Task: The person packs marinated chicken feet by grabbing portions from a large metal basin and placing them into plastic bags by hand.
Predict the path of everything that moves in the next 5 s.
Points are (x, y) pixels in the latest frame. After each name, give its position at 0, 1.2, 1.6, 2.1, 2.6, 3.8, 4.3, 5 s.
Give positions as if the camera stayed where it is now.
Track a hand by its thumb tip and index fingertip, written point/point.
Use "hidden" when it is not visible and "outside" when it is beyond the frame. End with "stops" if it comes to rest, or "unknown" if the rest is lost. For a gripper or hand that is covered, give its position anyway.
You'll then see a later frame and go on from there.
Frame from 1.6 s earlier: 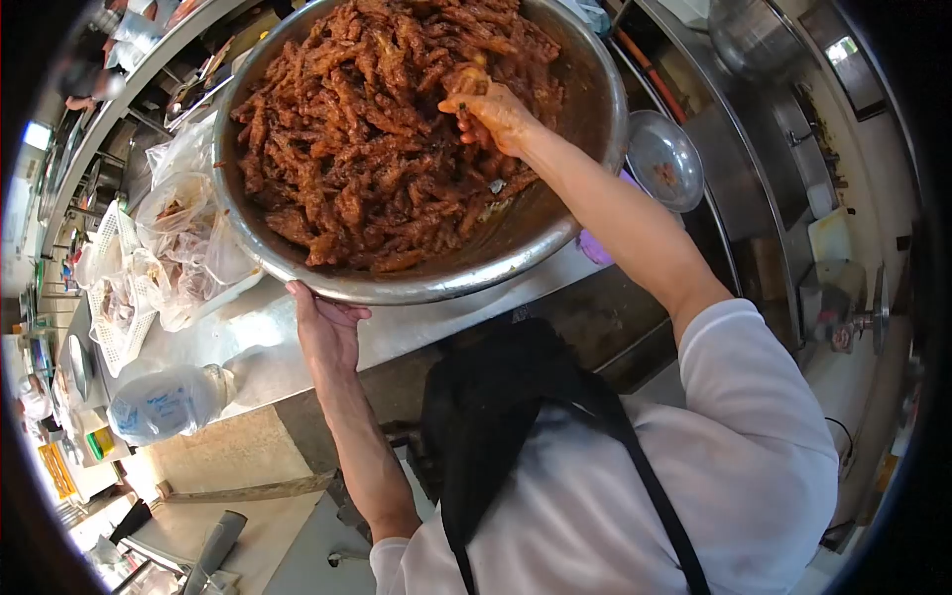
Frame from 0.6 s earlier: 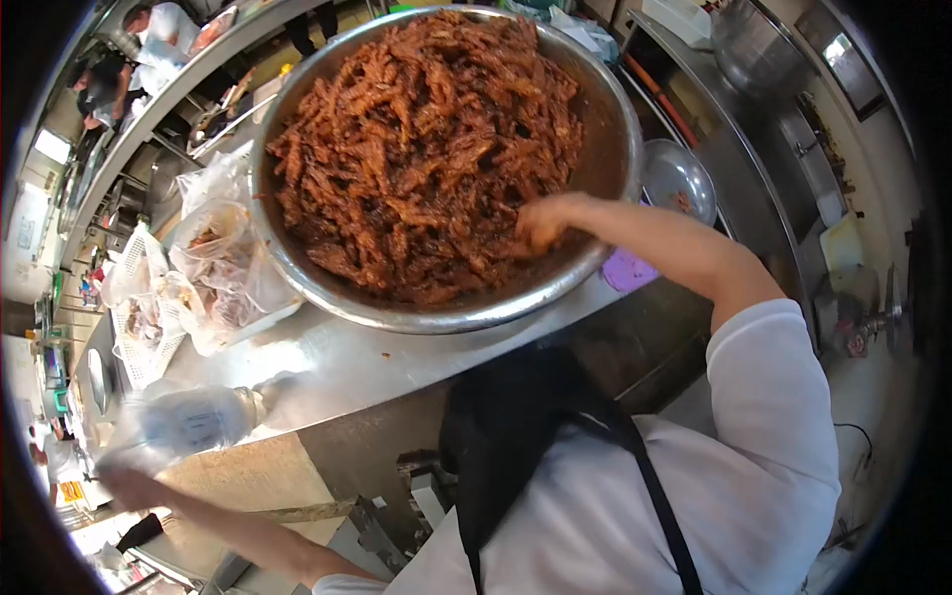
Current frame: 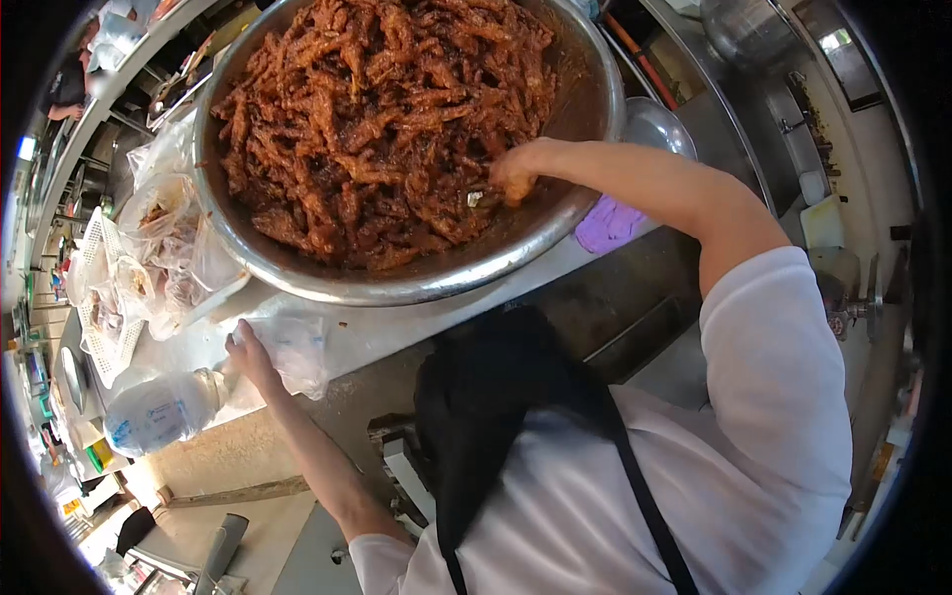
clear plastic bag: (287, 351) (268, 361) (252, 386) (156, 200) (176, 205) stops
clear plastic bag: hidden hidden hidden hidden hidden (305, 349) (294, 329) (250, 362)
handful of marinated chicken feet: (503, 187) (330, 330) (242, 380) (159, 208) hidden hidden hidden hidden
handful of marinated chicken feet: hidden hidden hidden hidden hidden hidden (501, 196) (246, 365)
left hand: (241, 322)/(230, 332) (235, 393)/(230, 388) (208, 405)/(200, 390) (146, 241)/(145, 235) (79, 419)/(71, 438) (248, 322)/(251, 328) (305, 353)/(296, 357) (215, 410)/(213, 400)
right hand: (515, 203)/(505, 189) (286, 327)/(296, 329) (213, 370)/(220, 364) (453, 147)/(450, 141) (502, 206)/(500, 196) (486, 229)/(467, 214) (507, 211)/(514, 193) (225, 368)/(235, 377)

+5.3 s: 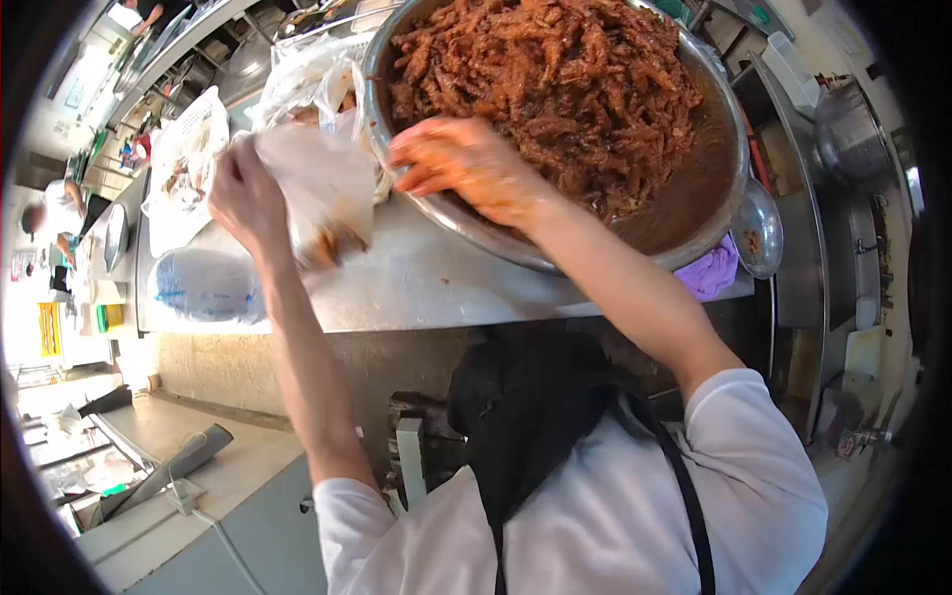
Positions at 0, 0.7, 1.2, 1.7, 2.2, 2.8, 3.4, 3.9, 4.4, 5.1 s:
clear plastic bag: (320, 193) (310, 126) (310, 126) (310, 126) (310, 126) (310, 126) (310, 126) (310, 126) hidden hidden
clear plastic bag: hidden hidden (166, 290) (230, 356) (397, 278) (394, 288) (382, 265) (345, 298) (301, 119) (312, 144)
handful of marinated chicken feet: hidden hidden hidden hidden hidden (634, 215) (485, 256) (360, 294) (315, 121) hidden
left hand: (245, 141)/(250, 157) (303, 141)/(291, 130) (126, 289)/(117, 293) (132, 337)/(129, 322) (338, 253)/(313, 260) (359, 292)/(357, 296) (345, 286)/(332, 276) (297, 290)/(294, 273) (265, 143)/(258, 146) (143, 287)/(132, 293)
right hand: (409, 141)/(395, 153) (612, 199)/(607, 190) (634, 193)/(631, 183) (602, 181)/(589, 166) (645, 213)/(628, 200) (638, 229)/(638, 221) (458, 239)/(452, 250) (315, 259)/(331, 264) (620, 174)/(616, 169) (577, 208)/(587, 199)

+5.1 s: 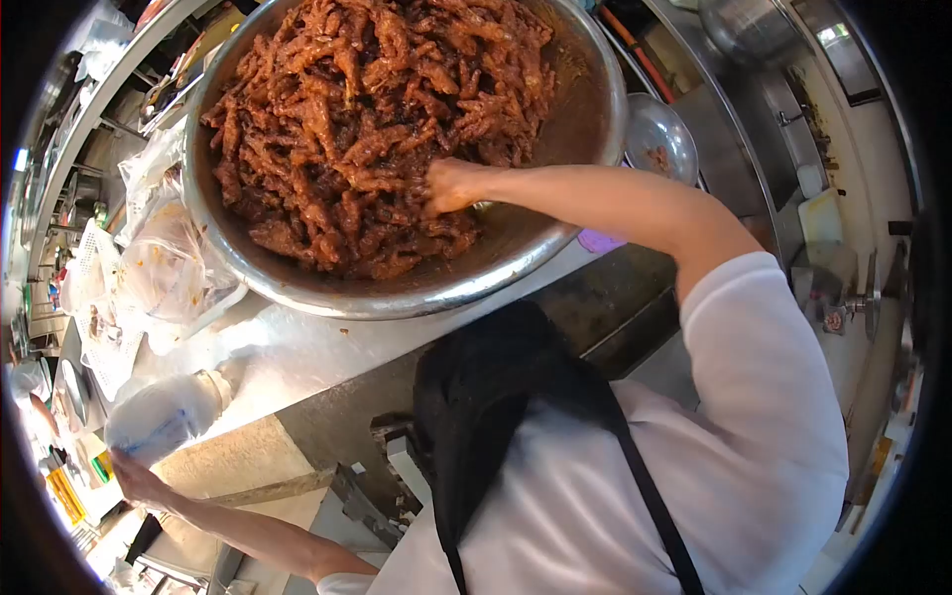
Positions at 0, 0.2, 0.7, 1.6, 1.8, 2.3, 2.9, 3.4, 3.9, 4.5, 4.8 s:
clear plastic bag: hidden (104, 496) (275, 400) (296, 350) (288, 352) (289, 357) (248, 378) (145, 230) (174, 275) stops
handful of marinated chicken feet: hidden hidden hidden hidden (485, 210) (381, 297) (259, 375) (181, 260) hidden hidden hidden
right hand: (438, 212)/(449, 195) (477, 186)/(495, 175) (475, 198)/(470, 194) (490, 235)/(492, 199) (491, 226)/(481, 203) (329, 312)/(347, 291) (197, 341)/(213, 351) (90, 160)/(119, 170) (481, 209)/(474, 198) (487, 149)/(481, 153) (489, 131)/(491, 124)

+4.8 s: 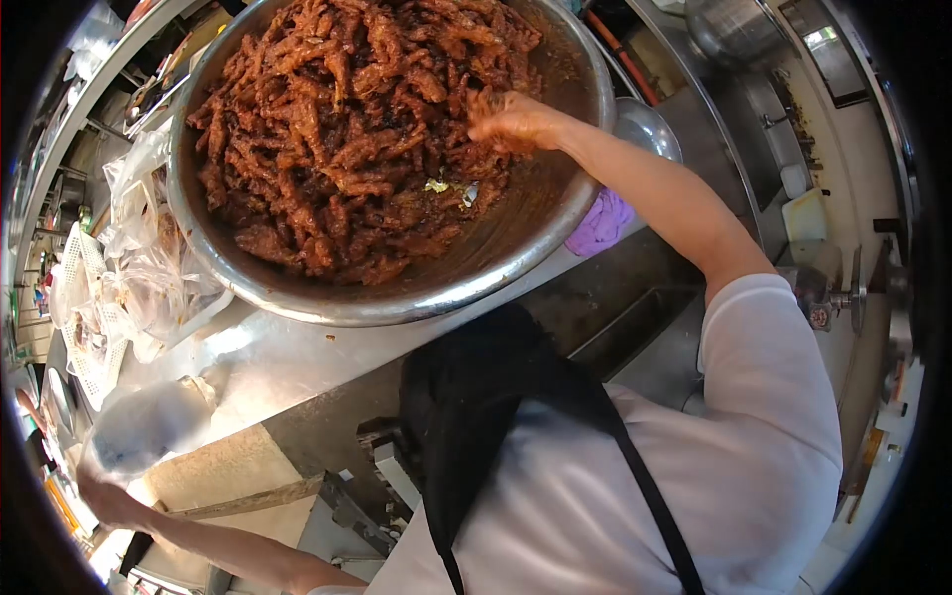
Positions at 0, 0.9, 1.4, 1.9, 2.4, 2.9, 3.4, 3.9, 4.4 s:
clear plastic bag: (104, 454) (289, 375) (266, 349) (240, 389) (199, 429) (113, 221) (149, 252) stops
clear plastic bag: hidden hidden hidden hidden hidden hidden hidden (104, 454) (173, 461)
handful of marinated chicken feet: hidden hidden (482, 215) (391, 270) (231, 397) (132, 252) hidden hidden hidden
left hand: (84, 480)/(77, 473) (225, 362)/(231, 354) (273, 356)/(252, 365) (227, 399)/(220, 397) (190, 433)/(181, 417) (106, 257)/(107, 247) (85, 401)/(83, 392) (88, 469)/(91, 485) (115, 489)/(112, 471)
right hand: (477, 135)/(480, 128) (488, 169)/(489, 165) (486, 222)/(484, 210) (351, 274)/(377, 271) (207, 390)/(216, 385) (464, 85)/(461, 95) (497, 164)/(479, 156) (474, 178)/(460, 171) (491, 186)/(477, 176)

